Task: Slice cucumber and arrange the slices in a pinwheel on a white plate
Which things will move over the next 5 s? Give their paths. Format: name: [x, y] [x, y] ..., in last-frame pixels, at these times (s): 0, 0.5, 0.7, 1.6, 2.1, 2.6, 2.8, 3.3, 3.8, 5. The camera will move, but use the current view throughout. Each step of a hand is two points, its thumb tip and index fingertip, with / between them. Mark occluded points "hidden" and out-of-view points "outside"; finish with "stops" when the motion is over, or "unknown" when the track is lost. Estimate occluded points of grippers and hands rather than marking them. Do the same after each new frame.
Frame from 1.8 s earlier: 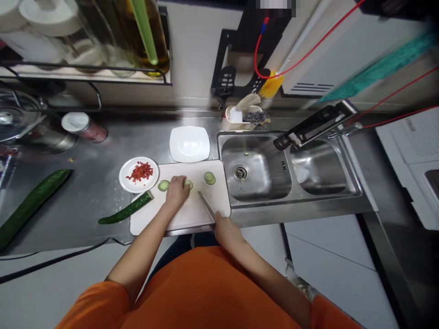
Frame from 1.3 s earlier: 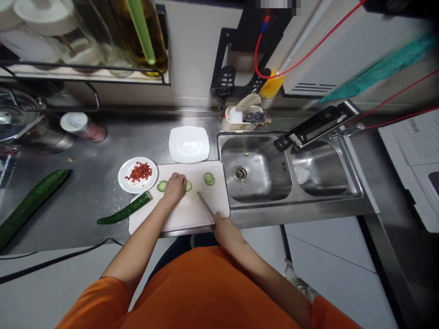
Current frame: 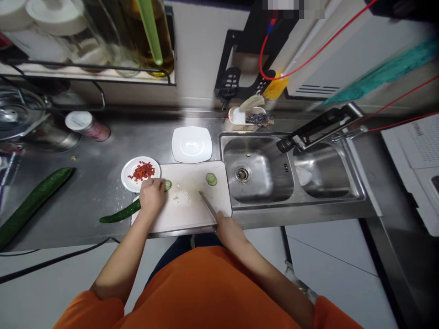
kitchen knife with black handle: [211, 207] [210, 209] [210, 209] [208, 204] [209, 203] [203, 206] [200, 204] [200, 203] [200, 204] [210, 204]
cucumber slice: [211, 178] [210, 178] [210, 178] [188, 187] [189, 187] [190, 188] [190, 188] [190, 188] [190, 188] [167, 184]
left hand: [162, 184]/[164, 183] [207, 179]/[206, 174] [208, 180]/[207, 176] [191, 190]/[187, 183] [190, 192]/[188, 183] [188, 193]/[188, 183] [188, 193]/[188, 185] [188, 192]/[188, 185] [188, 192]/[188, 185] [162, 183]/[163, 185]
right hand: [223, 225]/[218, 220] [224, 226]/[218, 221] [225, 227]/[218, 221] [222, 222]/[216, 217] [221, 222]/[216, 217] [215, 218]/[209, 213] [212, 217]/[206, 211] [210, 215]/[205, 209] [209, 217]/[204, 209] [223, 223]/[217, 218]

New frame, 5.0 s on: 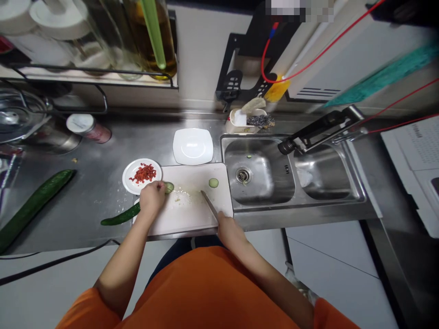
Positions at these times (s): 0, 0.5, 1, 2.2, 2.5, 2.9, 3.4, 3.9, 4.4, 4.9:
kitchen knife with black handle: [211, 207] [214, 208] [217, 208] [199, 200] [198, 199] [198, 201] [206, 211] [208, 212] [210, 211] [225, 188]
cucumber slice: [213, 183] [213, 183] [213, 183] [190, 188] [190, 188] [191, 188] [192, 188] [192, 188] [180, 187] [167, 187]
left hand: [164, 185]/[164, 187] [203, 183]/[204, 176] [209, 183]/[210, 182] [187, 192]/[188, 186] [187, 192]/[188, 186] [187, 192]/[188, 186] [189, 189]/[190, 184] [189, 187]/[189, 187] [178, 186]/[179, 186] [161, 186]/[162, 184]
right hand: [225, 226]/[219, 221] [228, 227]/[219, 222] [228, 227]/[219, 222] [210, 215]/[205, 208] [210, 214]/[204, 208] [210, 216]/[204, 207] [225, 232]/[215, 226] [225, 231]/[216, 224] [222, 226]/[215, 220] [228, 209]/[225, 191]

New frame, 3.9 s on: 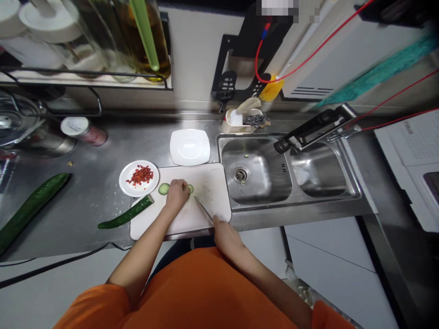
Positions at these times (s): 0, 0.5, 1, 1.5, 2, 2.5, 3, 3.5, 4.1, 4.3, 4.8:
kitchen knife with black handle: [205, 212] [207, 211] [222, 188] [221, 187] [224, 184] stops
white square plate: [190, 147] [190, 147] [190, 147] [190, 147] [190, 147] [191, 147] [194, 178] [194, 182] stops
cucumber slice: [190, 189] [177, 188] [165, 188] stops
left hand: [187, 187]/[187, 187] [175, 187]/[176, 187] [159, 188]/[160, 186] [162, 186]/[162, 182] [175, 165]/[171, 162] [177, 162]/[175, 162] [178, 197]/[175, 200] [179, 201]/[177, 204] [162, 192]/[159, 193] [162, 190]/[159, 194] [164, 191]/[163, 192]
right hand: [224, 230]/[214, 224] [220, 225]/[214, 220] [226, 208]/[222, 191] [221, 206]/[220, 191] [217, 180]/[217, 174] [212, 158]/[209, 155] [218, 189]/[214, 185] [217, 195]/[216, 190] [208, 199]/[204, 190] [207, 201]/[201, 194] [192, 198]/[188, 191]

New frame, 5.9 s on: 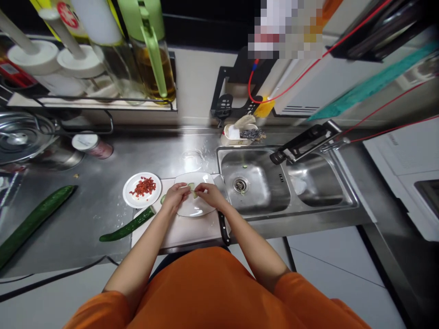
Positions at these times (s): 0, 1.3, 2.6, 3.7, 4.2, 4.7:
cucumber slice: [163, 199] [163, 199] hidden [168, 199] [178, 199] [194, 193]
cucumber slice: [192, 189] [193, 179] stops
left hand: [191, 186]/[187, 184] [190, 186]/[195, 180] [170, 193]/[172, 186] [164, 202]/[162, 204] [178, 199]/[174, 200] [189, 194]/[190, 192]
right hand: [198, 192]/[195, 193] [200, 195]/[195, 187] [199, 197]/[196, 188] [187, 204]/[183, 200] [184, 196]/[181, 195] [197, 193]/[195, 192]

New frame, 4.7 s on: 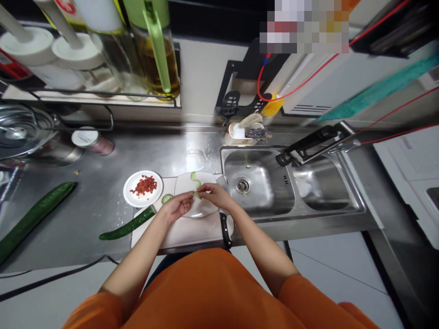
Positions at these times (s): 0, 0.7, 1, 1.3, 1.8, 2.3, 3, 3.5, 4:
cucumber slice: [196, 194] [196, 182] stops
left hand: [191, 194]/[192, 193] [189, 182]/[189, 181] [189, 182]/[189, 181] [189, 182]/[189, 181] [188, 183]/[189, 181] [189, 182]/[189, 180] [163, 202]/[161, 199] stops
right hand: [199, 194]/[197, 193] [202, 177]/[201, 178] [203, 177]/[200, 178] [203, 176]/[201, 178] [202, 175]/[201, 177] [202, 175]/[202, 177] [203, 198]/[201, 199] [197, 203]/[196, 205] [184, 202]/[184, 201]

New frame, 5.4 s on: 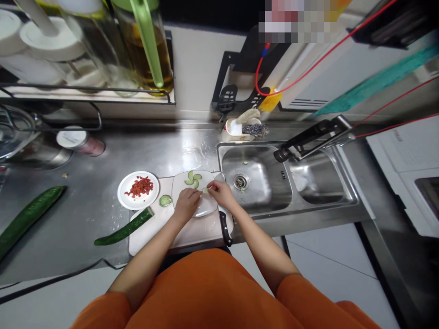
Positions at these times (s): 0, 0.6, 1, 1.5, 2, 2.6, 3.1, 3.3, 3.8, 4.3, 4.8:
cucumber slice: [165, 200] [165, 200] [165, 200] [165, 200] [165, 200] [166, 200] [166, 199] [166, 199] [167, 198] [194, 202] [205, 193]
left hand: [198, 195]/[202, 193] [202, 197]/[205, 196] [202, 198]/[206, 196] [204, 196]/[207, 195] [204, 196]/[208, 194] [178, 196]/[179, 191] [165, 201]/[162, 203] [165, 201]/[162, 202] [167, 204]/[168, 204] [192, 198]/[191, 199] [202, 193]/[202, 189]
right hand: [210, 189]/[207, 189] [211, 187]/[210, 188] [211, 199]/[208, 191] [214, 198]/[210, 189] [215, 198]/[211, 189] [213, 202]/[212, 193] [201, 211]/[199, 205] [200, 211]/[198, 206] [194, 209]/[190, 202] [200, 200]/[197, 200] [213, 197]/[210, 195]

